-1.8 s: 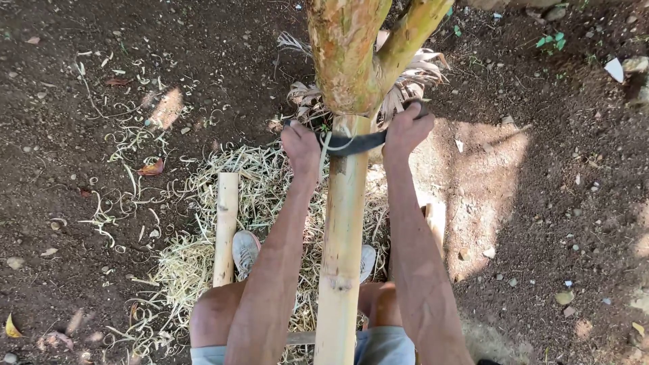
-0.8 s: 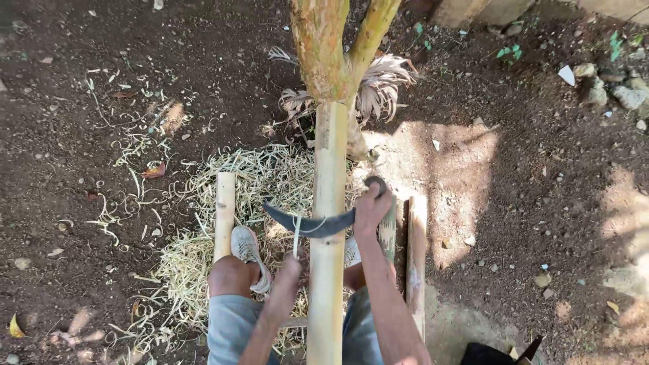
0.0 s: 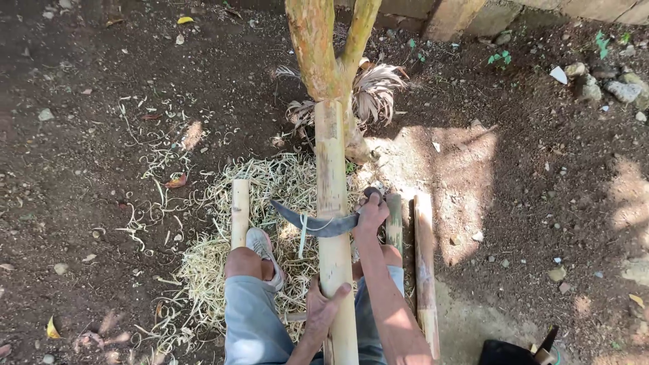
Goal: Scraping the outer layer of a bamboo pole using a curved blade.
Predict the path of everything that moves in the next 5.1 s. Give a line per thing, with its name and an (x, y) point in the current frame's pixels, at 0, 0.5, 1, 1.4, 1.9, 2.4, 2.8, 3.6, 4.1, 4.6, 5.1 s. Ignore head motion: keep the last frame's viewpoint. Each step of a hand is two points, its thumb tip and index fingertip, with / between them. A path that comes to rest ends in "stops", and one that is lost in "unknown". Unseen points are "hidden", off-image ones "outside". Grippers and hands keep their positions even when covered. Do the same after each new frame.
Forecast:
curved blade: (331, 227) (333, 200) (333, 169) (334, 140) (336, 117) (330, 104) (332, 136) (334, 124) (335, 104) (330, 169) (329, 157)
long bamboo pole: (334, 238) (330, 237) (327, 216) stops
left hand: (349, 285)/(333, 274) (330, 258)/(320, 248) (287, 141)/(292, 151) (291, 111)/(296, 121) (291, 86)/(296, 98) (288, 78)/(294, 90) (288, 110)/(290, 120) (286, 98)/(293, 108) (288, 81)/(294, 93) (283, 153)/(292, 165) (281, 140)/(289, 152)
right hand: (374, 193)/(368, 195) (381, 152)/(385, 152) (377, 142)/(374, 144) (373, 118)/(367, 119) (376, 94)/(368, 95) (366, 83)/(365, 85) (375, 112)/(373, 118) (375, 95)/(369, 99) (371, 84)/(368, 83) (373, 132)/(373, 140) (373, 121)/(375, 129)

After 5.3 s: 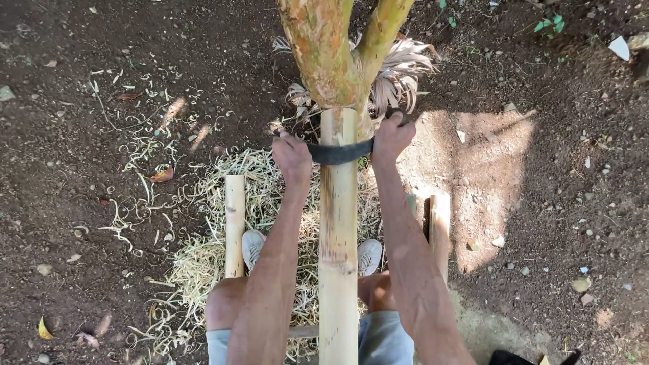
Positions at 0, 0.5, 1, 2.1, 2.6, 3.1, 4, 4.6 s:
curved blade: (343, 153) (344, 121) (343, 173) (346, 114) (346, 178) (350, 117) (349, 201) (349, 153)
left hand: (285, 130)/(294, 144) (286, 96)/(294, 112) (287, 149)/(299, 159) (291, 88)/(298, 107) (292, 148)/(299, 156) (295, 83)/(304, 97) (294, 179)/(304, 189) (290, 133)/(302, 145)
right hand: (399, 112)/(398, 121) (396, 86)/(389, 91) (395, 136)/(392, 137) (398, 85)/(395, 91) (396, 145)/(389, 145) (397, 92)/(397, 91) (405, 163)/(404, 163) (404, 111)/(404, 117)

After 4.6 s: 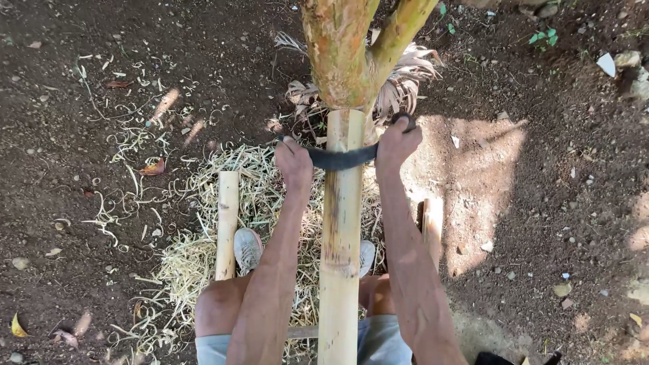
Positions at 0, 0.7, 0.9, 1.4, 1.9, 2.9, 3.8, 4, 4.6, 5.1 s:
curved blade: (347, 159) (349, 127) (345, 147) (347, 189) (348, 152) (340, 143) (336, 231) (336, 223) (348, 183) (348, 143)
left hand: (288, 135)/(300, 148) (293, 100)/(305, 116) (289, 121)/(298, 133) (291, 171)/(301, 180) (291, 132)/(300, 141) (286, 126)/(300, 134) (367, 332)/(350, 310) (362, 324)/(343, 299) (291, 155)/(298, 163) (289, 111)/(299, 125)
right hand: (405, 119)/(404, 125) (404, 94)/(403, 102) (403, 108)/(401, 113) (403, 145)/(404, 150) (403, 104)/(404, 112) (399, 98)/(402, 106) (390, 190)/(385, 191) (391, 186)/(383, 182) (401, 150)/(399, 153) (400, 112)/(399, 123)

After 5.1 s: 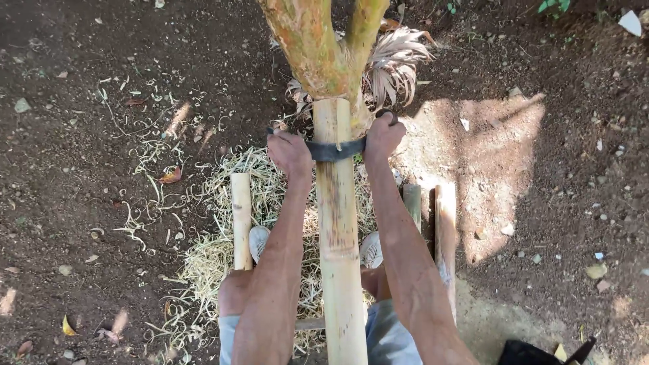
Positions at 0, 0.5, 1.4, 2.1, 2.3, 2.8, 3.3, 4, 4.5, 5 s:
curved blade: (340, 150) (340, 122) (339, 189) (340, 164) (339, 153) (336, 135) (335, 111) (340, 188) (340, 173) (336, 150)
left hand: (278, 126)/(290, 137) (278, 100)/(288, 113) (281, 171)/(291, 184) (281, 148)/(293, 161) (279, 139)/(293, 149) (276, 112)/(289, 122) (276, 90)/(288, 105) (282, 174)/(294, 179) (284, 162)/(294, 171) (277, 135)/(289, 147)
right hand: (389, 113)/(391, 123) (382, 90)/(381, 93) (389, 146)/(390, 153) (389, 121)/(392, 131) (386, 108)/(385, 117) (384, 95)/(385, 105) (379, 82)/(379, 78) (388, 142)/(388, 144) (388, 124)/(390, 132) (386, 106)/(386, 112)

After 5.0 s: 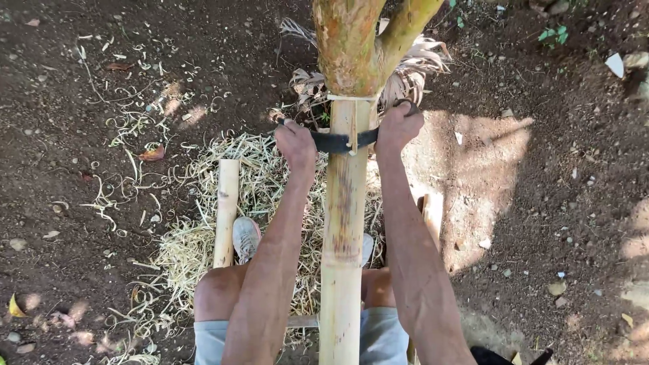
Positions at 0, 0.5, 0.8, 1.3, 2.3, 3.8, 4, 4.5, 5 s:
curved blade: (349, 142) (350, 99) (350, 113) (363, 210) (369, 151) (369, 117) (371, 103) (368, 155) (377, 158)
left hand: (290, 117)/(300, 131) (302, 83)/(304, 84) (298, 69)/(305, 79) (307, 185)/(316, 193) (308, 128)/(320, 142) (305, 90)/(315, 103) (312, 82)/(315, 96) (305, 134)/(318, 144) (312, 136)/(325, 144)
right hand: (407, 103)/(405, 108) (405, 70)/(414, 78) (411, 89)/(401, 94) (424, 168)/(420, 166) (426, 121)/(424, 120) (430, 81)/(423, 83) (433, 72)/(431, 82) (424, 109)/(430, 109) (435, 109)/(437, 105)

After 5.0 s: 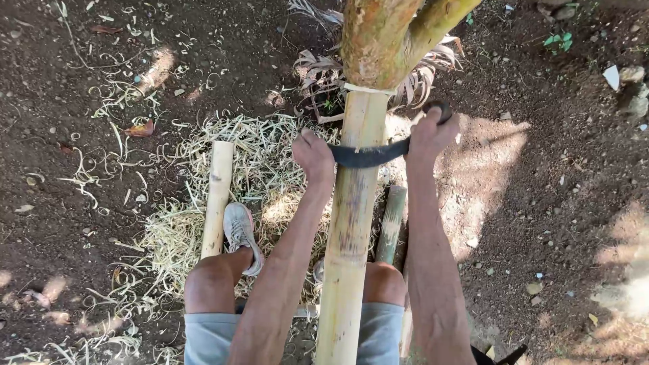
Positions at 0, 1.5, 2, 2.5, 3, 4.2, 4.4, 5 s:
curved blade: (372, 155) (370, 166) (374, 153) (375, 122) (378, 96) (393, 248) (388, 258) (372, 260)
long bamboo pole: (349, 232) (349, 232) (349, 232) (349, 232) (349, 232) (340, 257) (346, 263) (352, 278)
left hand: (307, 128)/(320, 137) (302, 138)/(316, 149) (304, 130)/(319, 141) (308, 96)/(322, 109) (317, 55)/(321, 68) (302, 317)/(316, 302) (339, 364)/(342, 332) outside/(336, 346)
right hand: (434, 110)/(437, 105) (433, 120)/(436, 115) (441, 101)/(451, 101) (441, 68)/(456, 72) (443, 62)/(458, 57) (396, 267)/(408, 265) (413, 260)/(410, 257) (393, 269)/(391, 275)

